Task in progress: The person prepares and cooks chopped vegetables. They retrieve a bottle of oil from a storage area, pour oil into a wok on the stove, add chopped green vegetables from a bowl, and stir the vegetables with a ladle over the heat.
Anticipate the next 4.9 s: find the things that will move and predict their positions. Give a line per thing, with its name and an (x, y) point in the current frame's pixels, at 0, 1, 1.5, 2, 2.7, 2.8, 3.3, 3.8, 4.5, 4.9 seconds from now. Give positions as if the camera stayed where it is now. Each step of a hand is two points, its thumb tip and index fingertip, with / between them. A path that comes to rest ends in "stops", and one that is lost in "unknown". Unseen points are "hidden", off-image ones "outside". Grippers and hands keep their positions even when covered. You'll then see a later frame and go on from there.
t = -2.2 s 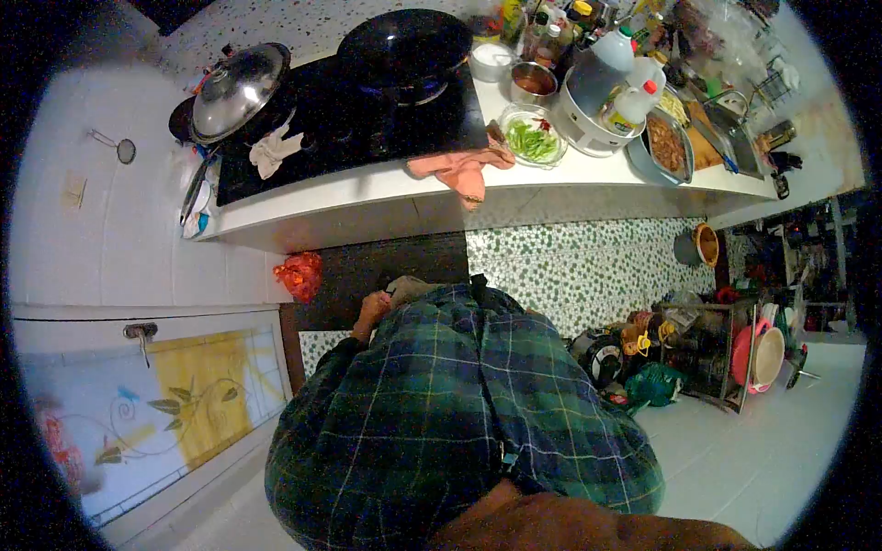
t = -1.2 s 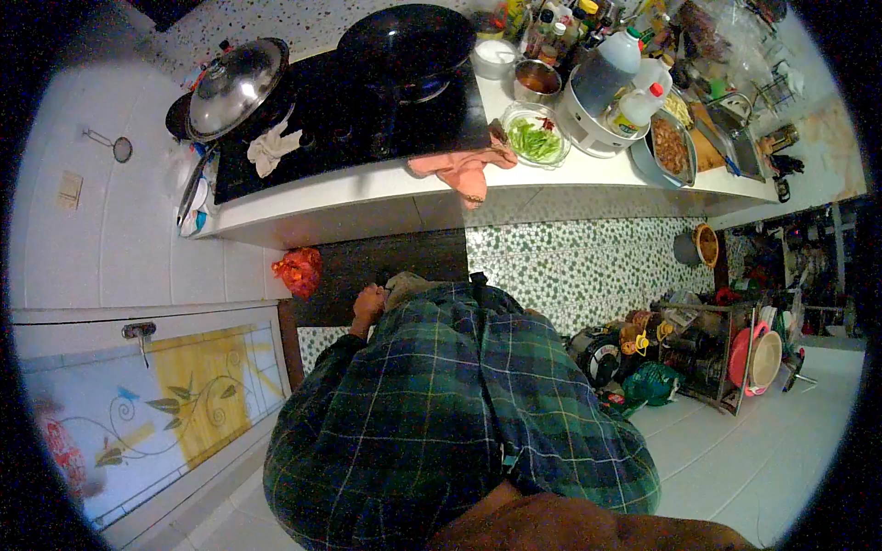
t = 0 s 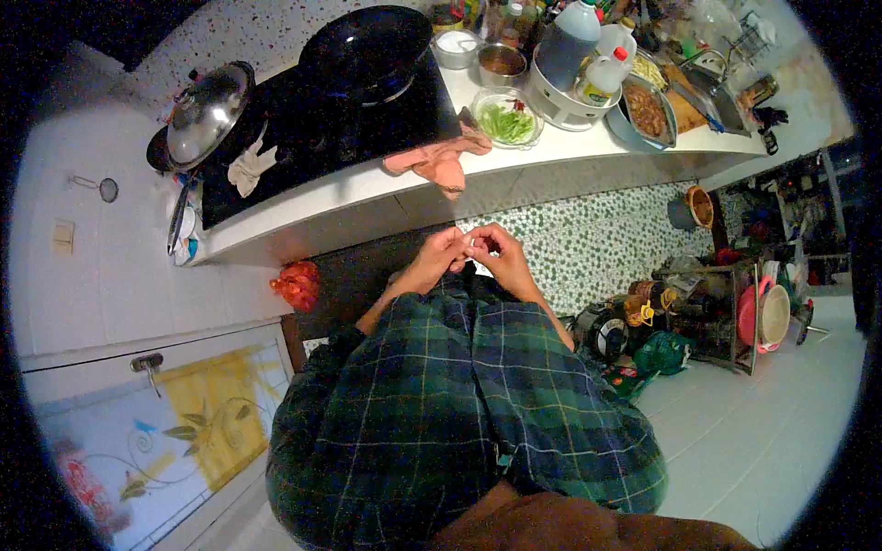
left hand: (466, 235)/(469, 250) (349, 103)/(363, 109) (355, 105)/(365, 112) (450, 148)/(461, 159) (554, 235)/(549, 242) (555, 246)/(551, 251) (600, 278)/(603, 272) (632, 277)/(641, 270) (646, 274)/(651, 266) (648, 272)/(655, 267)
right hand: (470, 251)/(471, 240) (524, 295)/(523, 292) (511, 271)/(509, 267) (534, 309)/(534, 317) (522, 357)/(519, 351) (526, 360)/(525, 355) (628, 346)/(625, 350) (664, 304)/(667, 305) (676, 290)/(678, 287) (674, 294)/(675, 292)

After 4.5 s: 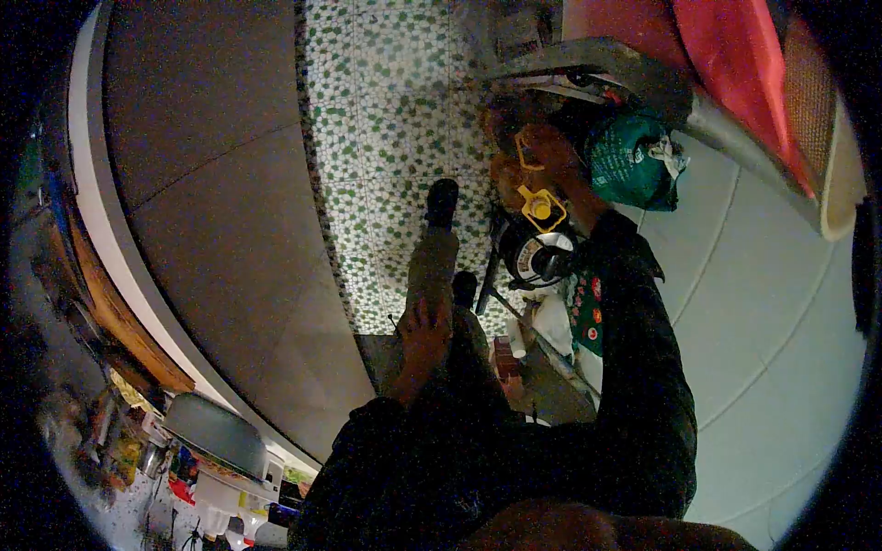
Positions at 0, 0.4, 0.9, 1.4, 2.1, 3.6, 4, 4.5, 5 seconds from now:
large oil bottle with red label: (521, 131) (521, 132) (520, 131) (473, 184) (378, 534) (313, 524) stops
left hand: (449, 333)/(441, 302) (448, 328)/(444, 301) (448, 328)/(443, 297) (433, 336)/(422, 311) outside (277, 544)/(272, 538) (275, 539)/(271, 534) stops
right hand: (527, 151)/(523, 135) (533, 151)/(531, 140) (542, 163)/(542, 167) (497, 210)/(491, 208) outside outside/(355, 549) outside/(353, 550) outside outside

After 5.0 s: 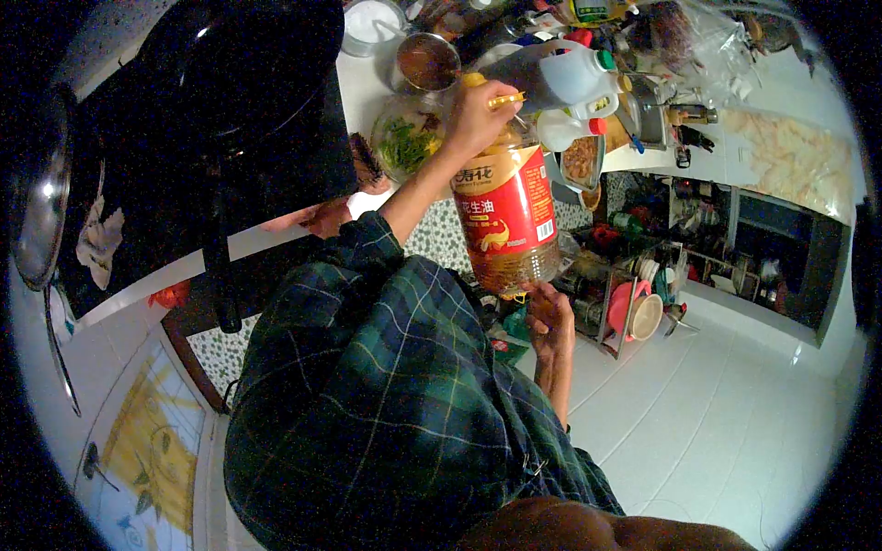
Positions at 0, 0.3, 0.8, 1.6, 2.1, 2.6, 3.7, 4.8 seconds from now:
large oil bottle with red label: (503, 197) (507, 197) (510, 200) (510, 198) (510, 198) (513, 196) (642, 238) (607, 268)
small yellow bottle cap: hidden hidden hidden hidden hidden (523, 299) (523, 289) (602, 278)
left hand: (518, 106)/(513, 95) (521, 105)/(517, 95) (523, 103)/(519, 93) (526, 101)/(522, 92) (528, 100)/(524, 90) (537, 102)/(532, 91) (690, 225)/(700, 216) (612, 271)/(601, 263)
right hand: (558, 292)/(537, 283) (558, 296)/(541, 284) (560, 302)/(544, 288) (557, 304)/(546, 290) (557, 304)/(545, 290) (553, 297)/(540, 284) (526, 275)/(519, 278) (600, 275)/(601, 268)

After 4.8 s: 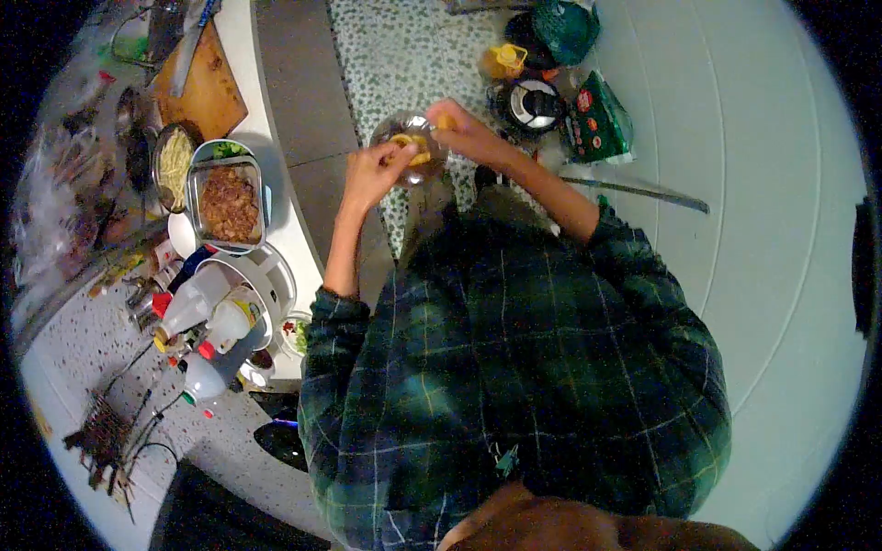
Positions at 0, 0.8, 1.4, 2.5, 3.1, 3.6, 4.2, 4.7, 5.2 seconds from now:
large oil bottle with red label: (409, 147) (412, 3) (486, 42) (472, 29) (474, 34) (474, 31) (481, 29) (481, 29) hidden
small yellow bottle cap: (444, 123) (410, 17) hidden hidden hidden (492, 25) (492, 25) (492, 25) hidden
left hand: (413, 145)/(402, 154) (414, 35)/(401, 31) (439, 200)/(426, 186) (434, 195)/(419, 183) (433, 196)/(419, 187) (431, 195)/(418, 186) (433, 180)/(422, 173) (310, 429)/(279, 451) (409, 513)/(422, 549)
right hand: (434, 133)/(426, 113) (410, 54)/(404, 51) (498, 62)/(498, 61) (512, 50)/(519, 42) (520, 57)/(517, 45) (514, 51)/(520, 40) (488, 128)/(493, 120) (503, 94)/(505, 90) (386, 86)/(383, 88)

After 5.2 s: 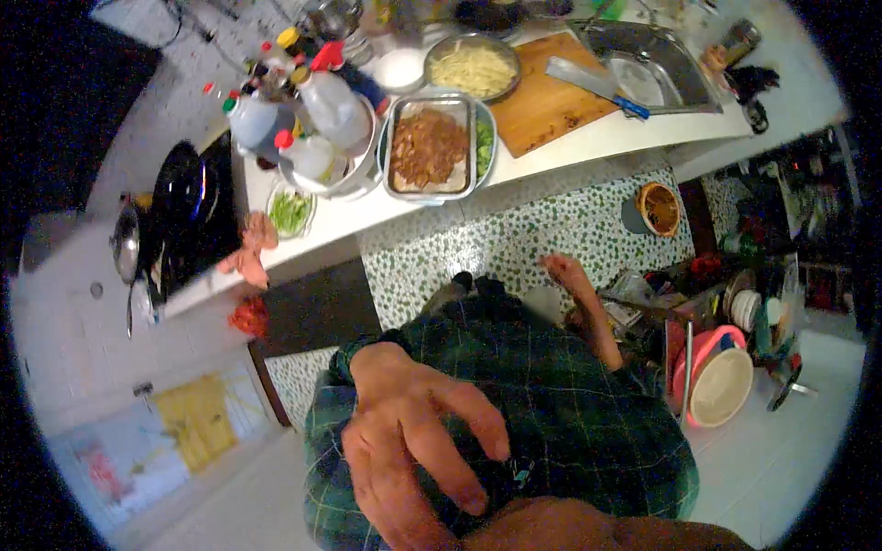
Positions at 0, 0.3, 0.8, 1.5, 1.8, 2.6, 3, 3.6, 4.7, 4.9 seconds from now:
long-handled metal spatula: hidden hidden hidden hidden hidden hidden hidden hidden (252, 150) (245, 267)
left hand: (386, 505)/(404, 540) (404, 536)/outside (292, 543)/(299, 550) (238, 519)/(229, 532) (233, 526)/(226, 537) (205, 516)/(183, 520) (211, 476)/(193, 477) (239, 321)/(238, 281) (255, 354)/(250, 341) (243, 393)/(240, 383)
right hand: (547, 272)/(544, 267) (544, 435)/(557, 394) (382, 522)/(406, 505) (279, 535)/outside (270, 541)/outside (261, 539)/outside (362, 98)/(345, 89) outside (301, 247)/(297, 199) (292, 313)/(293, 310)

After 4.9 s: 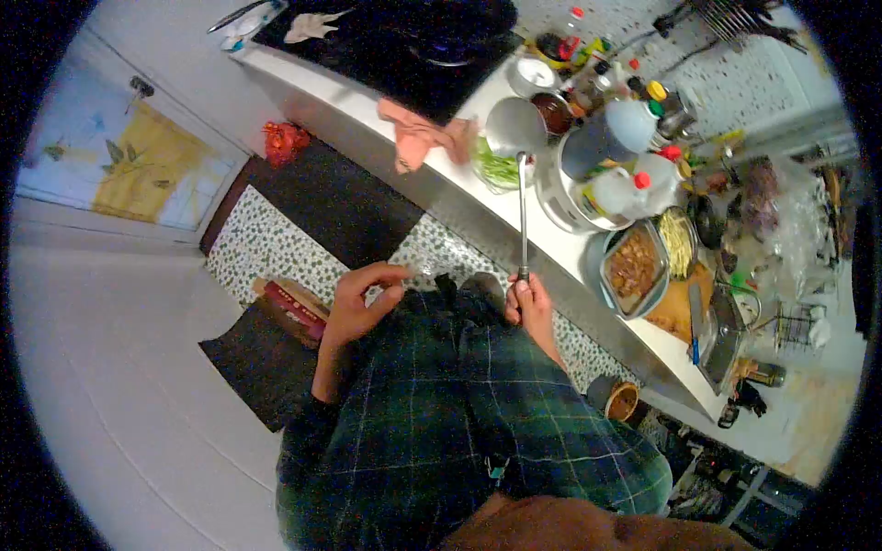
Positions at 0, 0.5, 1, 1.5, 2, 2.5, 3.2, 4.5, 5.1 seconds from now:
long-handled metal spatula: (522, 193) (490, 124) (504, 96) (481, 140) (412, 57) (371, 43) (362, 40) (327, 49) (326, 54)
glass bowl of chopped green vegetables: (499, 163) (499, 163) (499, 163) (499, 163) (499, 163) (504, 156) (490, 126) stops
pink cloth: (420, 135) (420, 135) (420, 135) (420, 135) (420, 135) (420, 135) (422, 128) (394, 91) (394, 91)
small steel pot of red sauce: (550, 114) (550, 114) (550, 114) (550, 114) (550, 114) (550, 114) (550, 114) (548, 120) (516, 106)
left hand: (404, 291)/(410, 276) (303, 193)/(326, 204) (312, 52)/(333, 67) (338, 53)/(352, 77) (374, 116)/(390, 115) (383, 111)/(390, 111) (375, 114)/(384, 113) (357, 117)/(369, 114) (357, 121)/(367, 122)
right hand: (524, 280)/(518, 275) (466, 194)/(456, 203) (458, 140)/(457, 143) (411, 173)/(414, 176) (377, 136)/(380, 137) (509, 188)/(523, 197) (448, 137)/(460, 123) (552, 141)/(562, 142) (519, 125)/(532, 129)

